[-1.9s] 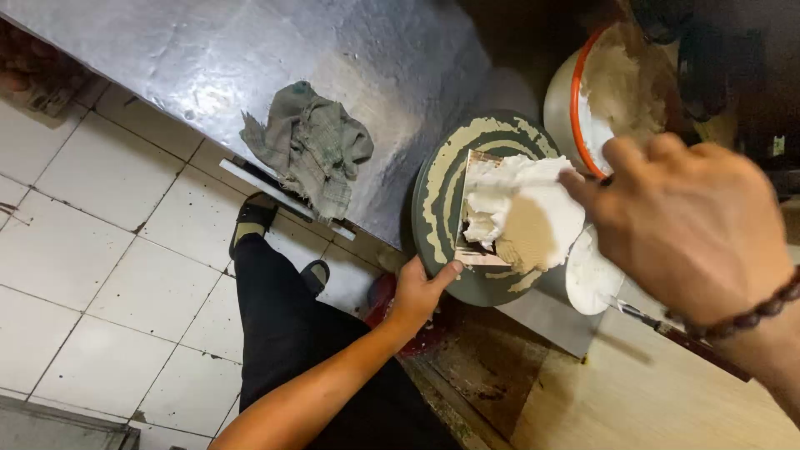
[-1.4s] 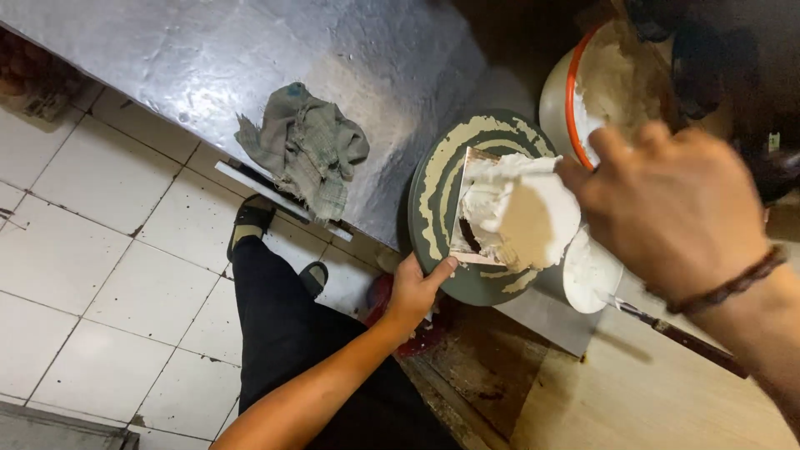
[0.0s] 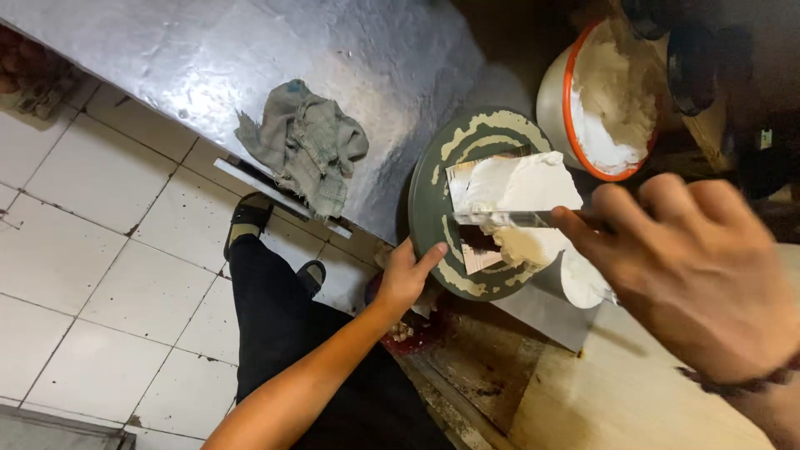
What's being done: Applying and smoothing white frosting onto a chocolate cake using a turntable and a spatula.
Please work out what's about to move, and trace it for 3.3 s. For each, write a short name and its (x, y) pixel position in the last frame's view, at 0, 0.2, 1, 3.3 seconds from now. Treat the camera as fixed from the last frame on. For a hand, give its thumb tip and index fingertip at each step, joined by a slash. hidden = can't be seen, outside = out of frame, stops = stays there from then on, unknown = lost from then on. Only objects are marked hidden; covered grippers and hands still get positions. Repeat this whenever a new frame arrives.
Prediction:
black-handled icing spatula: (600, 221) (602, 209) hidden (581, 233)
left hand: (442, 244)/(442, 236) (450, 258)/(449, 250) (464, 346)/(472, 317) (446, 249)/(447, 234)

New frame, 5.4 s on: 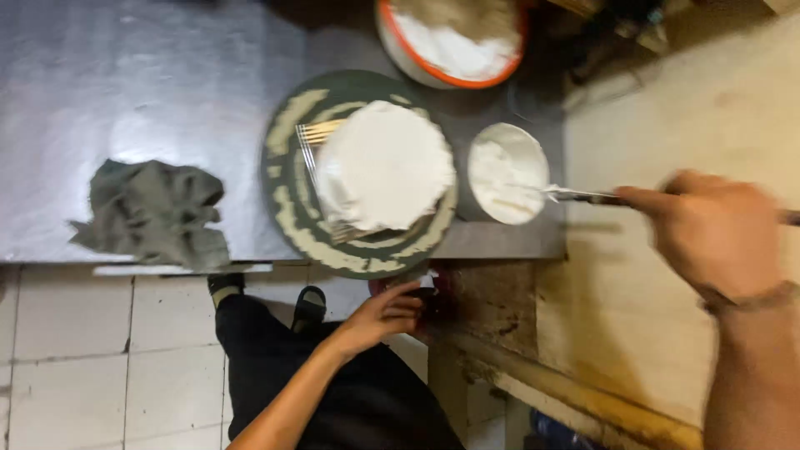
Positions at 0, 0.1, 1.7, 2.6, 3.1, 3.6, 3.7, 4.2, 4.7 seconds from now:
green patterned cake turntable: (360, 174) (360, 174) (373, 168) (378, 165) (363, 162) (359, 164) (362, 163) (368, 159) (373, 169)
white frosted cake on foil board: (381, 167) (381, 167) (401, 158) (404, 155) (392, 151) (388, 148) (390, 147) (397, 144) (402, 155)
black-handled icing spatula: (631, 200) (610, 216) (388, 129) (359, 125) (330, 113) (353, 175) (342, 176) (354, 156) (351, 174)
left hand: (412, 321)/(415, 280) (457, 302)/(445, 250) (346, 265)/(354, 248) (370, 265)/(376, 254) (355, 264)/(359, 247) (314, 253)/(321, 234) (319, 252)/(325, 232) (357, 263)/(369, 260) (343, 265)/(352, 250)
right hand: (651, 196)/(622, 182) (621, 215)/(597, 206) (438, 84)/(390, 65) (368, 142)/(333, 133) (350, 135)/(317, 107) (382, 203)/(323, 177) (371, 189)/(310, 170) (365, 164)/(331, 140) (389, 186)/(314, 164)

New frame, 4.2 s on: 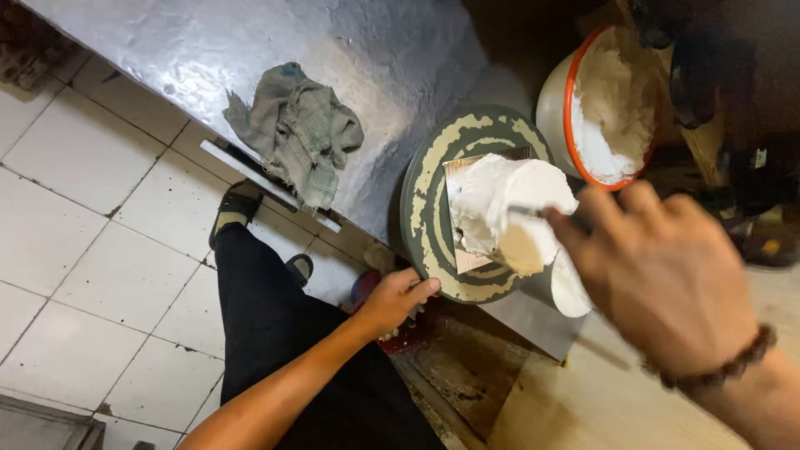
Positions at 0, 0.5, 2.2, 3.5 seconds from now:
black-handled icing spatula: (578, 219) (595, 235) (597, 214) (602, 250)
left hand: (435, 283)/(438, 285) (430, 278)/(436, 270) (444, 303)/(448, 308) (408, 238)/(414, 225)
right hand: (585, 230)/(563, 195) (622, 263)/(566, 209) (709, 232)/(651, 207) (586, 268)/(552, 222)

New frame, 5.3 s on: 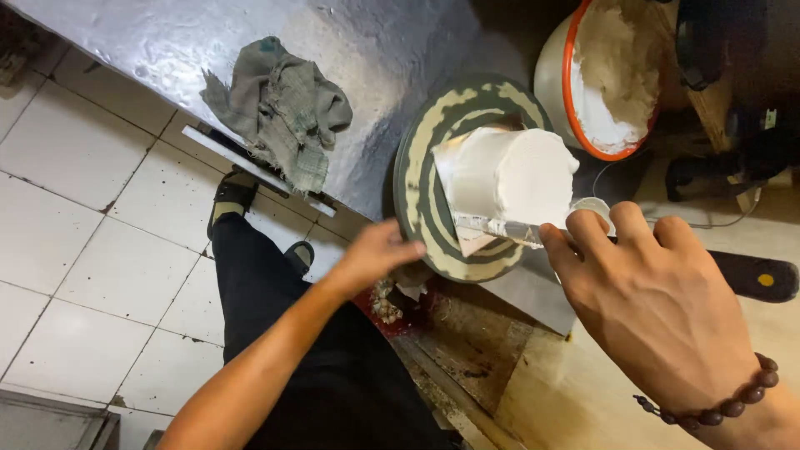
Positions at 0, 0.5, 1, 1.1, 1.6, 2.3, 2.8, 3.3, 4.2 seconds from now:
green patterned cake turntable: (472, 179) (477, 175) (473, 167) (477, 177) (450, 170) (471, 184) (466, 187) (469, 187) (472, 192)
white frosted cake on foil board: (510, 181) (512, 179) (498, 167) (498, 173) (462, 159) (482, 173) (479, 172) (482, 177) (487, 176)
black-handled icing spatula: (606, 246) (600, 292) (596, 321) (594, 333) (545, 371) (527, 316) (521, 319) (517, 317) (508, 313)
left hand: (422, 247)/(423, 225) (420, 232)/(422, 210) (390, 192)/(382, 167) (387, 186)/(386, 166) (369, 147)/(371, 145) (399, 249)/(393, 235) (402, 254)/(395, 253) (399, 253)/(392, 253) (407, 260)/(397, 250)

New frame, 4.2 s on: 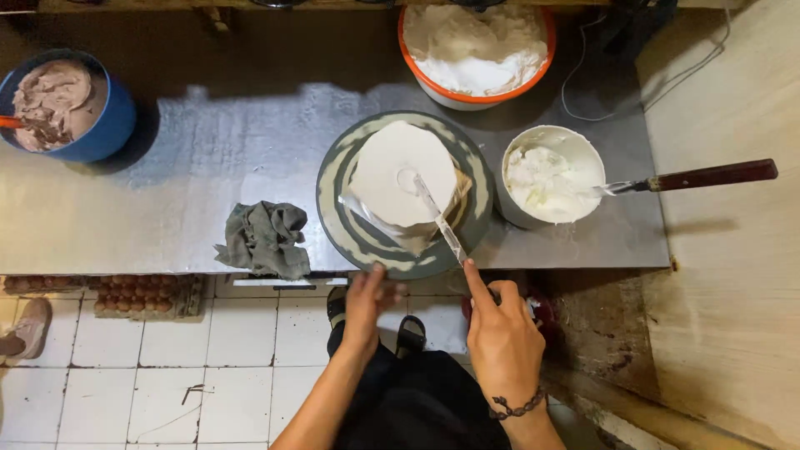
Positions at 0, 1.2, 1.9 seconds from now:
left hand: (391, 277)/(396, 276) (369, 265)/(380, 273) (421, 316)/(427, 309)
right hand: (475, 304)/(469, 262) (464, 300)/(459, 260) (457, 303)/(453, 262)

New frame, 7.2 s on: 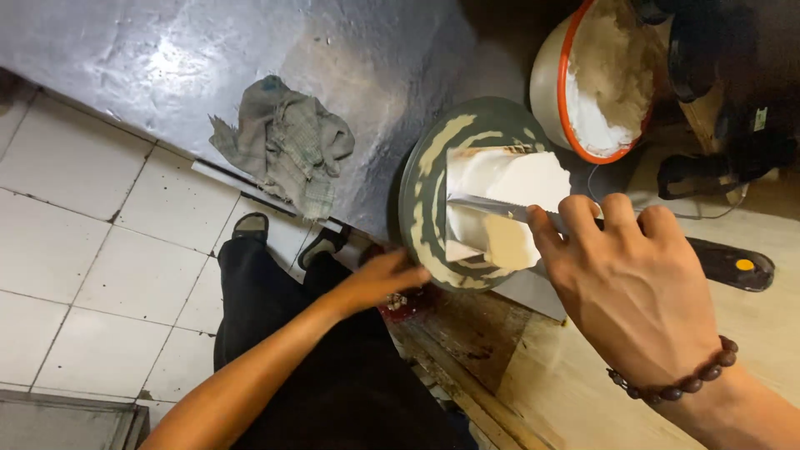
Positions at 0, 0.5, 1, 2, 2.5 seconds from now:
green patterned cake turntable: (478, 195) (477, 194) (471, 193) (462, 186) (469, 190)
black-handled icing spatula: hidden hidden (594, 231) (593, 255) hidden
left hand: (423, 269)/(420, 250) (407, 217)/(406, 201) (434, 281)/(435, 261) (423, 267)/(418, 248) (413, 227)/(417, 218)

